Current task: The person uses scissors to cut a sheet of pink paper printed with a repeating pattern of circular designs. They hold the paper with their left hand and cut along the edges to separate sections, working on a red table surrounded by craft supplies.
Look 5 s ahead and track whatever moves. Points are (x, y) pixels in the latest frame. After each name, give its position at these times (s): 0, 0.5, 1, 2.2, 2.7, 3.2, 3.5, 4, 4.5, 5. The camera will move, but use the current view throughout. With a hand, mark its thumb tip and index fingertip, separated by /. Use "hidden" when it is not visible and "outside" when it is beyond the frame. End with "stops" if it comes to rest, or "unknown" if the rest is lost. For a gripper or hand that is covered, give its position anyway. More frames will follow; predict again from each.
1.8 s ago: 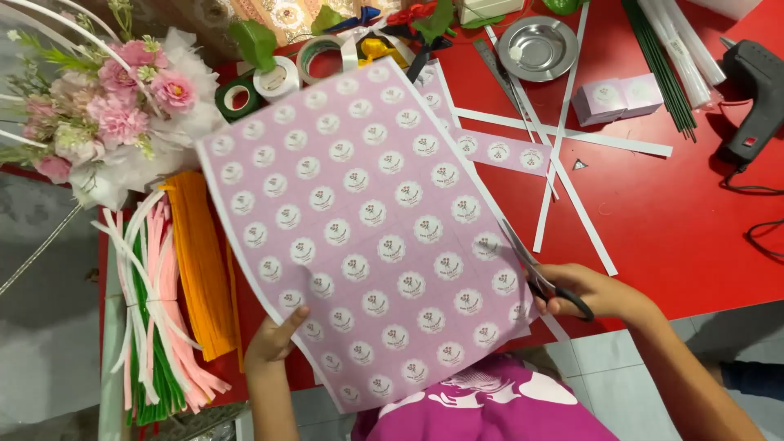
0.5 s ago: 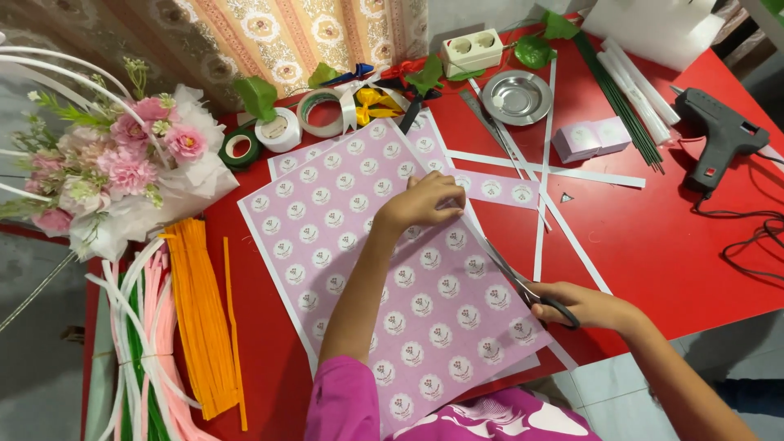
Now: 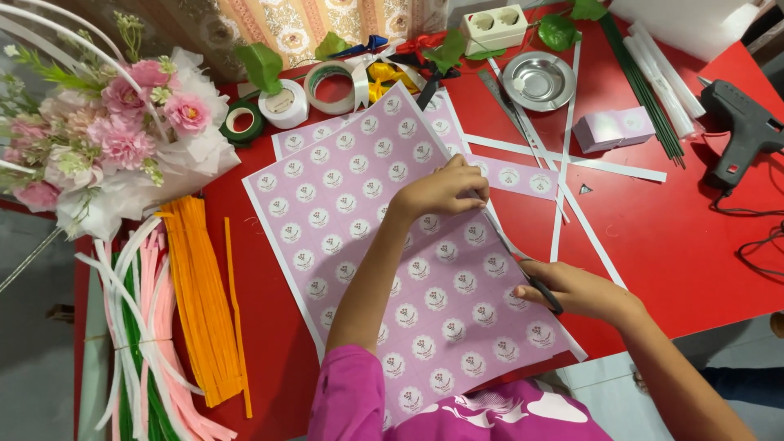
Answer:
black-handled scissors: (524, 272) (519, 262) stops
left hand: (484, 209)/(481, 204) (366, 136)/(363, 121) (352, 147)/(350, 130) stops
right hand: (513, 294)/(527, 298) (504, 278)/(519, 293) (511, 282)/(525, 297) (507, 282)/(523, 295) (504, 280)/(521, 294) (505, 281)/(517, 294) (502, 282)/(516, 295) (502, 281)/(517, 294) (498, 283)/(514, 296) (507, 284)/(522, 294)

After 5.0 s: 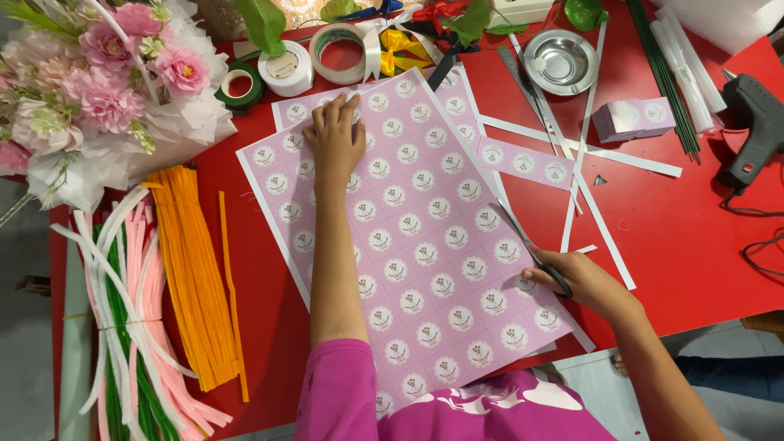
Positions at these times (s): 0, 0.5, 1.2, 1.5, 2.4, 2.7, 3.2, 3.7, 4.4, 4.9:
black-handled scissors: (533, 249) (531, 248) (537, 265) (530, 251) stops
left hand: (359, 121)/(358, 100) (360, 120)/(358, 99) (375, 87)/(372, 85) (376, 92)/(373, 86) (371, 91)/(371, 85) stops
right hand: (522, 274)/(536, 284) (522, 275)/(533, 281) (526, 305)/(524, 282) (524, 284)/(521, 279) (520, 278)/(521, 283) (519, 278)/(522, 282) (519, 278)/(520, 281) (518, 277)/(533, 286) stops

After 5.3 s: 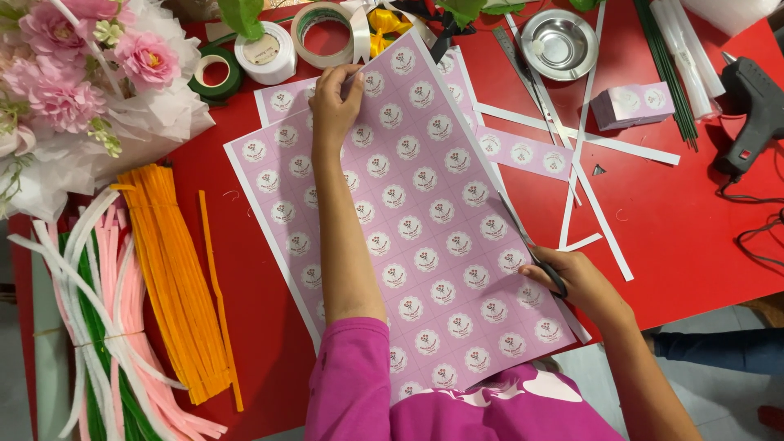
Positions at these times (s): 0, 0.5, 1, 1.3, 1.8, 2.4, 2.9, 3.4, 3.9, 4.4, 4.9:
black-handled scissors: (530, 246) (529, 246) (532, 245) (531, 242) (531, 242) (529, 241) (528, 241) (529, 241) (528, 241) (528, 240) (522, 230)
right hand: (522, 272)/(526, 274) (522, 270)/(530, 277) (524, 282)/(540, 278) (526, 280)/(519, 266) (524, 272)/(529, 272) (519, 267)/(543, 276) (520, 267)/(534, 275) (520, 267)/(529, 273) (520, 267)/(535, 273) (527, 276)/(525, 271) (513, 260)/(531, 265)

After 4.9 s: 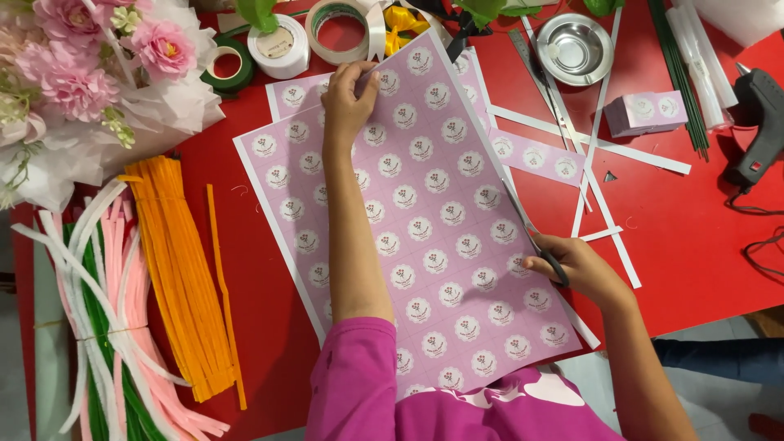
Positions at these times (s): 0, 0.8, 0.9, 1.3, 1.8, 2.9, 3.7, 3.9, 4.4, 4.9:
right hand: (523, 264)/(540, 270) (524, 258)/(539, 269) (523, 258)/(539, 270) (523, 257)/(540, 269) (522, 256)/(540, 267) (525, 270)/(527, 261) (514, 254)/(546, 257) (516, 251)/(541, 260) stops

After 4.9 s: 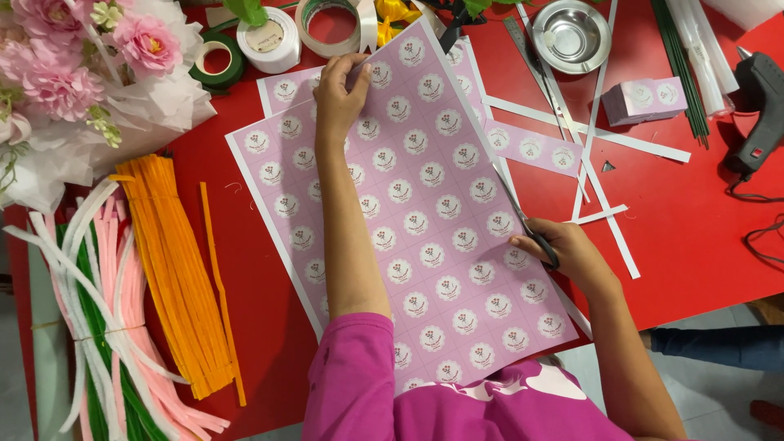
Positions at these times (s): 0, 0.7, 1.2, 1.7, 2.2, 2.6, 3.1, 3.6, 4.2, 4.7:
black-handled scissors: (523, 218) (528, 217) (517, 205) (509, 189) stops
short white paper strip: (599, 214) (599, 214) (606, 215) (589, 173) stops
right hand: (513, 243)/(537, 248) (522, 249)/(529, 251) (504, 226)/(540, 228) (500, 210)/(525, 222) stops

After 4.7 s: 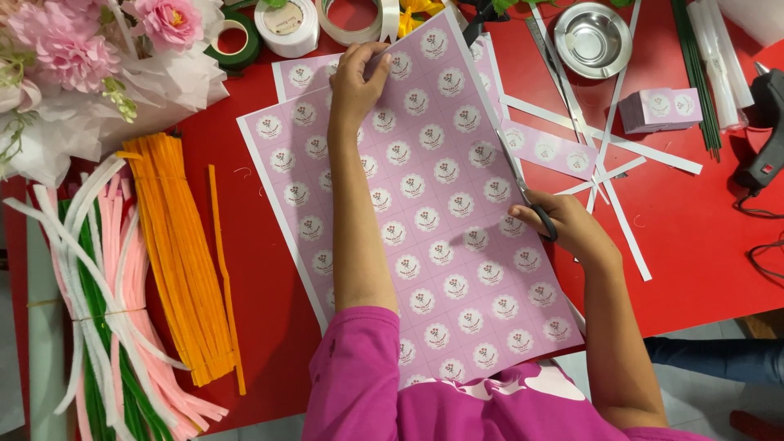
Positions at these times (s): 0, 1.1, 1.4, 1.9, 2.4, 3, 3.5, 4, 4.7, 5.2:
right hand: (511, 209)/(538, 224) (511, 209)/(538, 223) (511, 208)/(542, 221) (509, 212)/(543, 222) (508, 212)/(545, 222) (510, 211)/(541, 222) (508, 210)/(542, 223) (507, 211)/(547, 220) (506, 212)/(543, 220) (516, 230)/(522, 208)

